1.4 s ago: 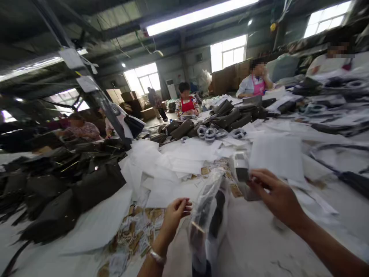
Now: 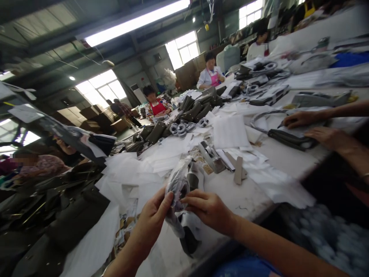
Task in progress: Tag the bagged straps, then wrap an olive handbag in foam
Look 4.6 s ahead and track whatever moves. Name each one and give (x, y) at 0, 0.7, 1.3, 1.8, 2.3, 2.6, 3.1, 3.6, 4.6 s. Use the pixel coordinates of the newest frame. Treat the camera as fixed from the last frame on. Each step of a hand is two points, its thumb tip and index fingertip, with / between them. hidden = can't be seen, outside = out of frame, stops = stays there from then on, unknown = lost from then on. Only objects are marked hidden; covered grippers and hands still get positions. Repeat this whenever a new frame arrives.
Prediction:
paper band strip: (238, 170) (240, 169) (244, 166) (193, 186) hidden hidden hidden (155, 189) (162, 198)
left hand: (175, 193)/(180, 186) (174, 186)/(174, 176) (174, 183)/(175, 175) (173, 183)/(175, 173) (177, 188)/(179, 175) (175, 187)/(179, 176) (176, 188)/(175, 176) (174, 193)/(154, 179) (173, 199)/(174, 184)
right hand: (189, 207)/(182, 201) (237, 170)/(243, 172) (246, 164)/(244, 159) (204, 190)/(204, 193) (183, 186)/(177, 188) (181, 190)/(175, 183) (178, 191)/(175, 183) (178, 191)/(173, 187) (174, 195)/(173, 186)

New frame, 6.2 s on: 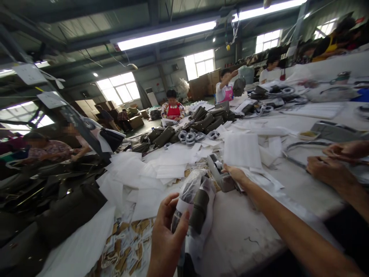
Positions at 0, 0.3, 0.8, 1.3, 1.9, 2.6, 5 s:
plastic-wrapped olive strap bundle: (195, 215) (194, 214) (195, 220) (192, 222) (192, 225) (196, 220) (192, 227)
paper band strip: (184, 207) (185, 206) (184, 210) (188, 206) (187, 207) (195, 211) hidden
left hand: (188, 208)/(178, 196) (187, 208)/(177, 196) (186, 211)/(177, 198) (191, 212)/(182, 198) (187, 211)/(182, 201) (195, 215)/(189, 205) (143, 209)/(145, 202)

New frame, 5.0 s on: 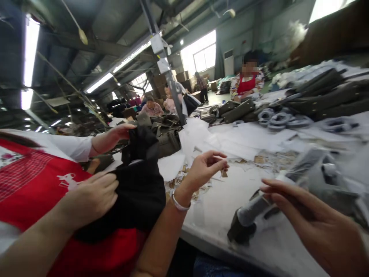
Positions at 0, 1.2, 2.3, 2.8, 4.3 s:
brown hang tag with string: (224, 171) (294, 179) (303, 204) (324, 209) (316, 196)
left hand: (230, 162)/(228, 159) (281, 162)/(277, 157) (284, 166)/(287, 177) (294, 168)/(298, 175) (297, 165)/(300, 171)

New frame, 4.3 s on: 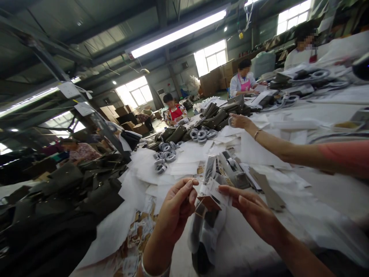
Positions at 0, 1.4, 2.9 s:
plastic-wrapped olive strap bundle: (206, 219) (204, 211) (194, 212)
paper band strip: hidden (207, 191) (194, 194)
brown hang tag with string: (211, 199) (209, 221) (186, 236)
left hand: (192, 183)/(197, 185) (200, 218)/(200, 210) (182, 237)/(180, 212)
right hand: (234, 200)/(222, 187) (209, 220)/(208, 228) (194, 231)/(189, 228)

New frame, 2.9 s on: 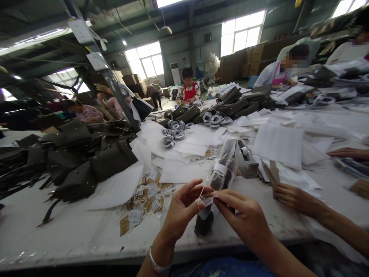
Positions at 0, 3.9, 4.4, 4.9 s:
olive handbag: hidden (227, 107) (229, 96) (206, 90)
right hand: (215, 200)/(209, 197) (223, 111)/(227, 108) (230, 90)/(234, 90) (211, 77)/(215, 78)

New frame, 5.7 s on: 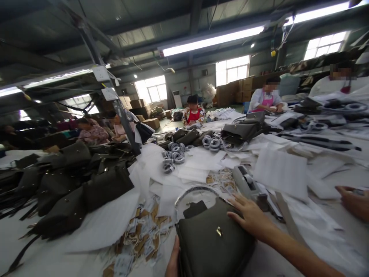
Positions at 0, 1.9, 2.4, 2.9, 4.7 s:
olive handbag: (213, 239) hidden hidden (227, 251) hidden

